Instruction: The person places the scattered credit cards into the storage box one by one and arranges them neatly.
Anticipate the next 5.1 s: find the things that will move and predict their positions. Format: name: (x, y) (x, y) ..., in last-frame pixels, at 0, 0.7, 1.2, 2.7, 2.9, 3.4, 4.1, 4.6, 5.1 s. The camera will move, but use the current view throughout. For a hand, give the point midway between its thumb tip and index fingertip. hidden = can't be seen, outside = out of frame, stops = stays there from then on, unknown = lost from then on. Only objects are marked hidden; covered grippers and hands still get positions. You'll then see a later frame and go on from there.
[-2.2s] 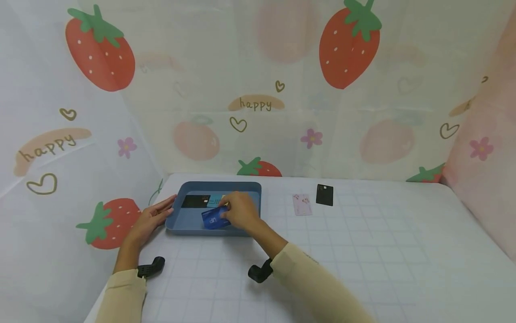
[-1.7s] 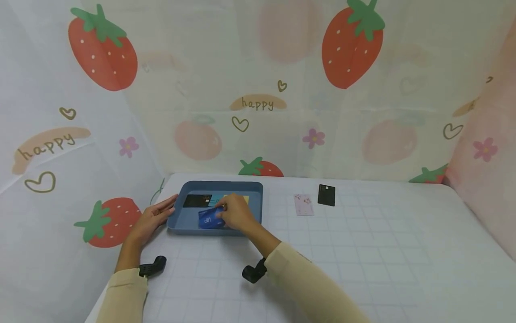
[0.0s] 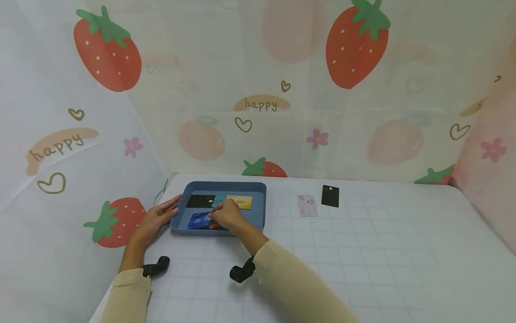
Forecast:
right hand: (211, 210) (208, 209) (207, 210) (210, 208) (212, 208) (217, 206) (230, 207) (246, 203) (266, 197)

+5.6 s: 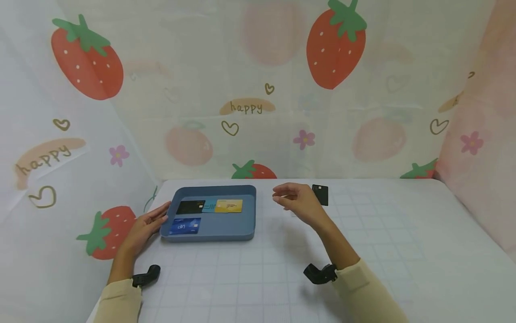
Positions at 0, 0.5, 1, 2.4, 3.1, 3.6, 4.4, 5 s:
right hand: (269, 193) (278, 191) (288, 192) (294, 208) (291, 205) (292, 206) (293, 202) (292, 198)

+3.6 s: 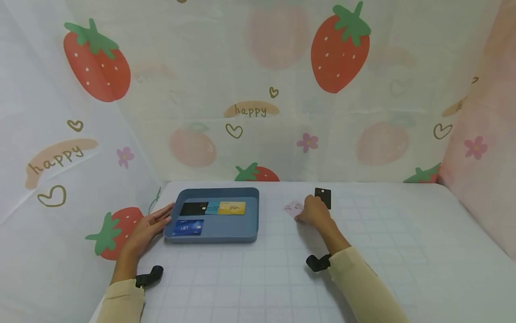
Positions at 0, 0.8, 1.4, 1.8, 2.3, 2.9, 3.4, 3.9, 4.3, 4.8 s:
pink patterned credit card: (295, 209) (294, 208) (295, 207) (294, 205) (284, 203) (266, 204) (248, 212) (237, 219) (231, 223) (225, 225)
right hand: (295, 209) (295, 205) (295, 201) (293, 200) (284, 196) (267, 196) (251, 202) (239, 208) (232, 212) (229, 216)

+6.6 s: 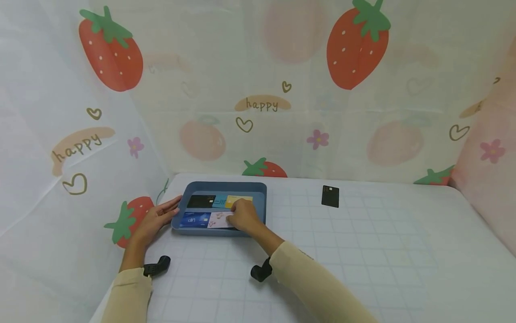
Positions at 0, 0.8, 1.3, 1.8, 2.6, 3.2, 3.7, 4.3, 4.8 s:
right hand: (228, 210) (229, 208) (230, 205) (234, 201) (252, 198) (268, 194) (280, 191) (294, 190) (306, 189)

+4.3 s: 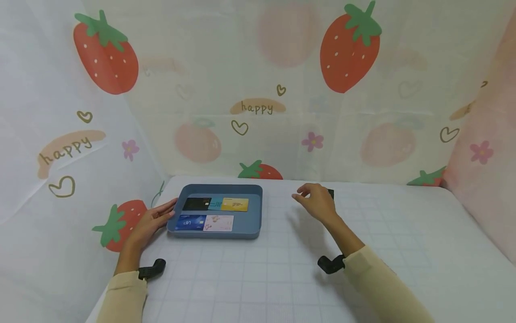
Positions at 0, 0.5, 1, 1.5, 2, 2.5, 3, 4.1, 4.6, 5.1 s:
black credit card: (331, 194) (331, 194) (331, 194) (323, 197) (324, 196) (323, 198) (320, 198) (322, 199) (319, 199) (310, 198)
right hand: (290, 192) (301, 191) (310, 193) (316, 195) (318, 199) (319, 201) (319, 200) (324, 194) (322, 194) (314, 192)

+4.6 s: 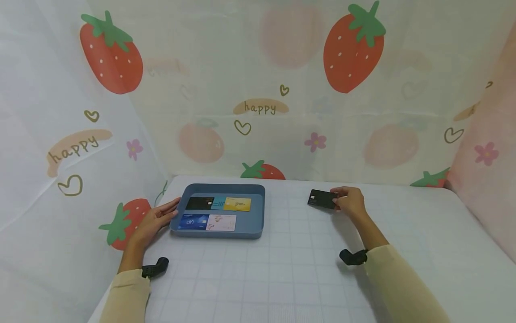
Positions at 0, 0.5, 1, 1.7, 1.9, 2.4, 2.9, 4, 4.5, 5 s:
black credit card: (322, 199) (313, 199) (306, 201) (297, 204) (293, 204) (285, 202) (273, 204) (253, 213) (246, 216) (240, 218)
right hand: (324, 194) (316, 193) (310, 195) (301, 196) (298, 197) (289, 196) (278, 197) (258, 203) (252, 205) (245, 206)

